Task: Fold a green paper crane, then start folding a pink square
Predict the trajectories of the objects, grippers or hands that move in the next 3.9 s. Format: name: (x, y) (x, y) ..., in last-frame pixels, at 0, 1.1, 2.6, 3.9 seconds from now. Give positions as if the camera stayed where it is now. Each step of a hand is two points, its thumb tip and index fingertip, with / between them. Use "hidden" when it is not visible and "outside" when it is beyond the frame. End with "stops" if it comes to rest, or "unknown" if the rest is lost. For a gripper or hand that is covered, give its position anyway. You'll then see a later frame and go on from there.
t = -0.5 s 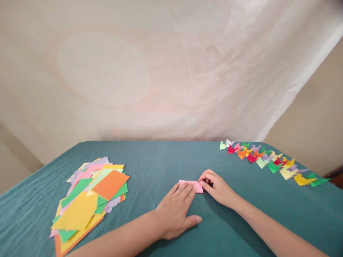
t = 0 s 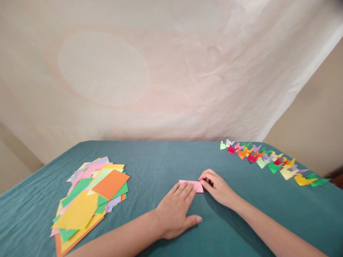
right hand: (203, 181)/(200, 183) (203, 182)/(202, 184) (202, 197)/(190, 193) (202, 197)/(195, 194)

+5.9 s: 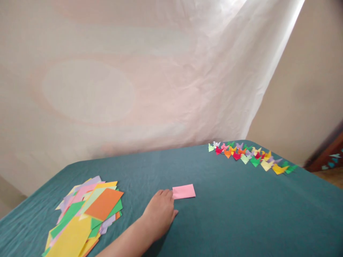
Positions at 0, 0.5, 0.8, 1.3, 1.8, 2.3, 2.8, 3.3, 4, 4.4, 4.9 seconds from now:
left hand: (178, 212)/(176, 202) (177, 212)/(176, 202) (177, 211)/(176, 203) (176, 198)/(174, 198) (176, 195)/(179, 183) (175, 197)/(179, 193) (174, 198)/(179, 196) (180, 201)/(179, 200) (175, 188)/(174, 183) (194, 219)/(190, 193) (193, 220)/(189, 192)

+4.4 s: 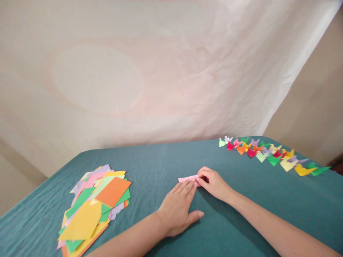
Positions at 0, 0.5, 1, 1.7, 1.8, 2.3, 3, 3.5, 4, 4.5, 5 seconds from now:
right hand: (199, 178)/(201, 183) (199, 178)/(195, 178) (200, 177)/(196, 178) (201, 176)/(197, 177) (200, 176)/(197, 178) (200, 177)/(198, 177) (201, 176)/(197, 177) (199, 182)/(191, 178) (199, 183)/(193, 180) stops

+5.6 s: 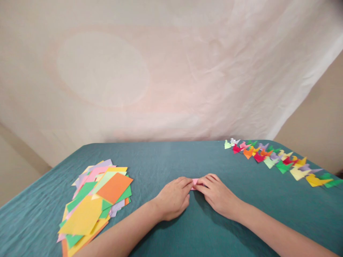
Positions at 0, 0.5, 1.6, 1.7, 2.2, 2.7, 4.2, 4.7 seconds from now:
left hand: (190, 196)/(198, 185) (191, 198)/(197, 187) (192, 199)/(197, 185) (192, 198)/(197, 186) (194, 201)/(199, 190) (193, 201)/(194, 193) (180, 172)/(192, 169) (180, 172)/(189, 169)
right hand: (205, 192)/(193, 189) (206, 194)/(194, 192) (210, 190)/(203, 193) (208, 190)/(200, 189) (205, 193)/(197, 190) (206, 194)/(199, 191) (195, 188)/(191, 173) (197, 191)/(193, 177)

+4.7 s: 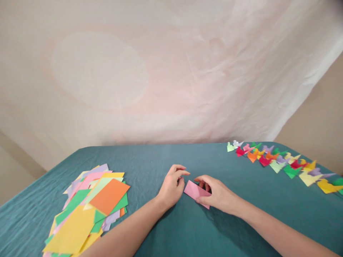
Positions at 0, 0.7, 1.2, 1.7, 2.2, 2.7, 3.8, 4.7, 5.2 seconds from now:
pink origami paper square: (197, 194) (197, 180) (194, 181) (194, 186) (194, 180) (194, 181) (194, 182) (194, 186) (196, 191)
left hand: (181, 179)/(191, 175) (191, 181)/(194, 171) (191, 183)/(194, 172) (193, 183)/(196, 176) (193, 183)/(194, 174) (192, 182)/(194, 174) (193, 182)/(195, 175) (195, 185)/(196, 183) (195, 185)/(196, 187)
right hand: (200, 200)/(195, 183) (203, 178)/(202, 171) (204, 180)/(204, 170) (205, 182)/(200, 179) (204, 181)/(200, 175) (203, 184)/(199, 176) (202, 185)/(199, 178) (203, 182)/(199, 185) (202, 185)/(198, 186)

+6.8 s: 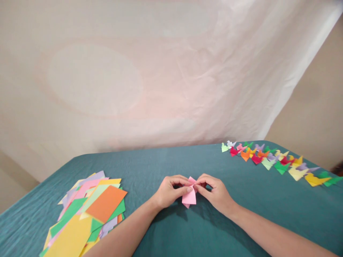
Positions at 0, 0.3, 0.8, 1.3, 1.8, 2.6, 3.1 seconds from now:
left hand: (191, 190)/(193, 187) (188, 183)/(191, 185) (189, 183)/(188, 183) (190, 184)/(188, 180) (192, 185)/(192, 184) (192, 185)/(191, 189) (192, 186)/(190, 190)
right hand: (196, 187)/(196, 190) (199, 184)/(197, 190) (196, 187)/(195, 183) (196, 186)/(195, 190) (196, 185)/(197, 191) (196, 186)/(200, 193) (195, 187)/(199, 194)

